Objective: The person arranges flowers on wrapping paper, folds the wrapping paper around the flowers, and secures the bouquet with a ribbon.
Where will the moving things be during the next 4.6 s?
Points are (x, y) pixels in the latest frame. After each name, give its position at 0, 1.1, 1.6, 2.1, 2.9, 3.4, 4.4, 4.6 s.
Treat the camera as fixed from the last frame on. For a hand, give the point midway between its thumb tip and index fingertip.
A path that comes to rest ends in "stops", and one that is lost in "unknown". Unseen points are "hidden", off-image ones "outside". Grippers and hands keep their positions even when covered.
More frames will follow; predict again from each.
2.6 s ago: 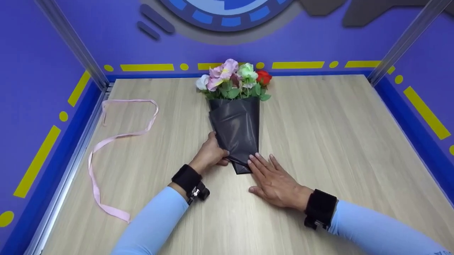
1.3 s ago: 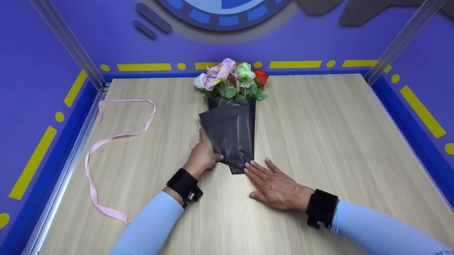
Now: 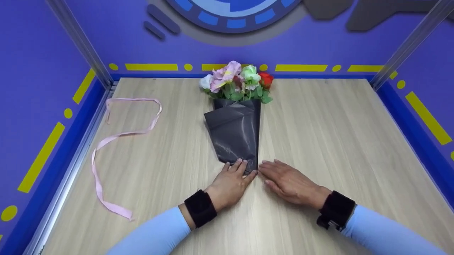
flower bouquet wrapped in black paper: (236, 115) (237, 115) (237, 114) (238, 114) (237, 114) (236, 114) (244, 117) (246, 117)
right hand: (264, 179) (261, 175) (261, 170) (261, 164) (262, 148) (261, 141) (264, 154) (267, 150)

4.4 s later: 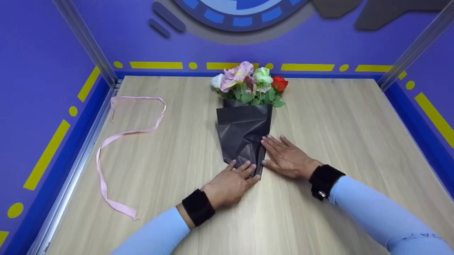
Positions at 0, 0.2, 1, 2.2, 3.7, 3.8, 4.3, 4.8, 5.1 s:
right hand: (266, 155) (269, 151) (271, 134) (268, 117) (272, 185) (273, 182) (273, 171) (273, 157) (273, 146)

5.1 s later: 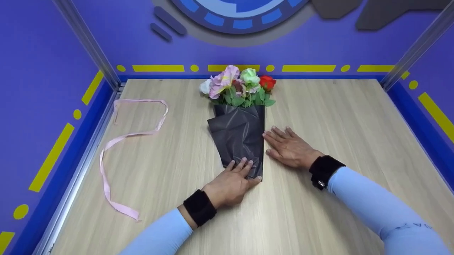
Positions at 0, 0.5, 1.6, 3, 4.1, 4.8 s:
left hand: (256, 185) (255, 185) (256, 184) (244, 183) (216, 176) (231, 141)
right hand: (269, 145) (262, 150) (262, 125) (256, 165) (245, 184) (241, 180)

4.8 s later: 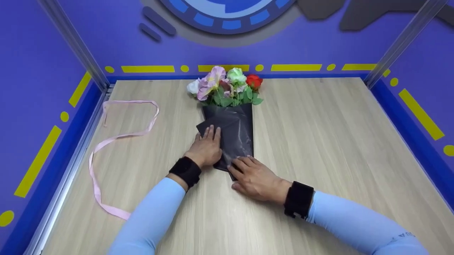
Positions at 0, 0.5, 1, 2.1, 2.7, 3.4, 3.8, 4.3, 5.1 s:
flower bouquet wrapped in black paper: (227, 120) (227, 120) (227, 120) (252, 119) (256, 119) (294, 113) (309, 110) stops
left hand: (223, 140) (220, 137) (217, 135) (237, 141) unknown
right hand: (234, 178) (236, 182) (236, 182) (254, 152) (258, 150) (291, 142) (306, 137) (306, 131) (321, 124)

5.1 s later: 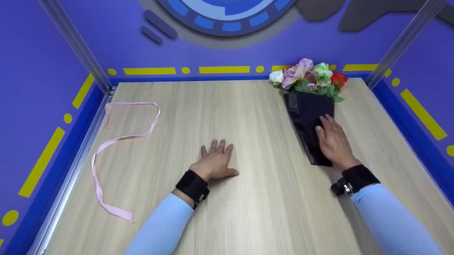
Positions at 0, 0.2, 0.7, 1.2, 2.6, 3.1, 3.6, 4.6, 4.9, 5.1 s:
right hand: (322, 125) (331, 125) (314, 146) (312, 145) (313, 136) (323, 129) (317, 138) (319, 136) (322, 140) (314, 142)

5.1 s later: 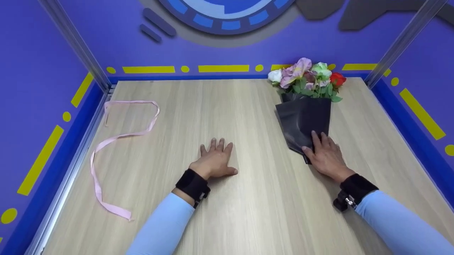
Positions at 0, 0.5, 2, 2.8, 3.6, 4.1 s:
right hand: (311, 142) (311, 142) (314, 173) (318, 165) (318, 159) (321, 147)

